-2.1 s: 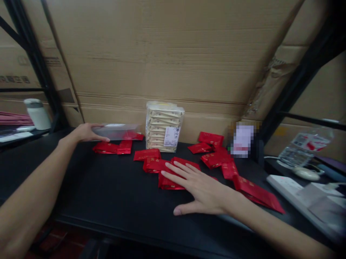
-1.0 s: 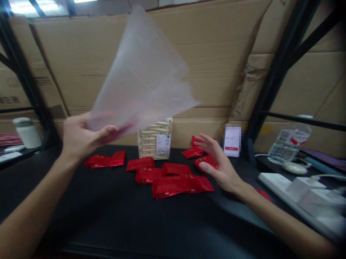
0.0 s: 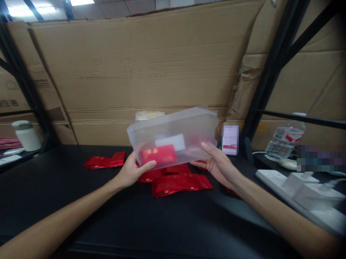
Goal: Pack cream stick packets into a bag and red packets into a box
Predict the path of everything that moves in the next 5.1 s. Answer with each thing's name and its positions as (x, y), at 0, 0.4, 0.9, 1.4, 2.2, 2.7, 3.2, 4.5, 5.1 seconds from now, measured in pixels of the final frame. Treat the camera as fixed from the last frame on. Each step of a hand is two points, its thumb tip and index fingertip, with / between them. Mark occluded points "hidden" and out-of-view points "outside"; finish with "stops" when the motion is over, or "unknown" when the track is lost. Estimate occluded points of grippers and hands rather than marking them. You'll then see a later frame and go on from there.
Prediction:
clear plastic box: (173, 138) (155, 129) (161, 136) (143, 121) (189, 139) (194, 134) (185, 181) (175, 176) (168, 173)
red packet: (159, 155) (136, 139) (181, 161) (186, 162) hidden hidden hidden hidden hidden
pile of red packets: (176, 181) (176, 181) (176, 181) (176, 181) (176, 181) (173, 178) (118, 175) (97, 187) (97, 187)
red packet: (139, 164) (139, 164) (139, 164) (139, 164) (139, 164) (139, 164) (139, 164) hidden (104, 141)
left hand: (153, 161)/(151, 145) (134, 140)/(122, 128) (132, 141)/(124, 129) (115, 130)/(117, 129) (169, 211)/(176, 164) (195, 200)/(199, 177) (137, 182)/(147, 170) unknown
right hand: (202, 144)/(198, 142) (199, 148)/(196, 144) (194, 157)/(185, 153) (189, 170)/(182, 155) (217, 137)/(222, 126) (222, 134)/(226, 125) (203, 157)/(204, 157) (200, 170)/(216, 182) (198, 159)/(209, 169)

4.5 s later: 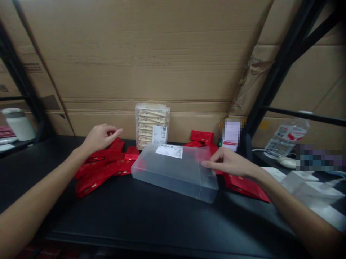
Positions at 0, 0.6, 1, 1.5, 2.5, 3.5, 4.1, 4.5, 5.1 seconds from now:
clear plastic box: (176, 170) (169, 167) (168, 166) (171, 169) (172, 164) (180, 180) (181, 190) (184, 190) (186, 188)
red packet: hidden (102, 132) (157, 138) (191, 149) (189, 162) (158, 180) (156, 180) (160, 174) (162, 177)
right hand: (202, 164)/(218, 177) (200, 154)/(210, 164) (192, 167)/(190, 142) (200, 153)/(196, 151) (199, 163)/(195, 160) (175, 188)/(174, 191) (171, 198)/(160, 187) (174, 181)/(165, 169) unknown

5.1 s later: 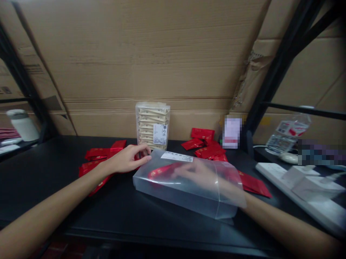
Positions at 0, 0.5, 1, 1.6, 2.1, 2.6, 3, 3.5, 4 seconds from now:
red packet: (163, 173) (164, 175) (159, 174) (156, 174) (154, 168) (152, 169) (149, 171) (149, 171) (152, 168)
left hand: (151, 159)/(151, 157) (152, 160)/(148, 162) (152, 160)/(149, 163) (153, 161)/(149, 164) (153, 162)/(149, 164) (153, 162)/(149, 165) stops

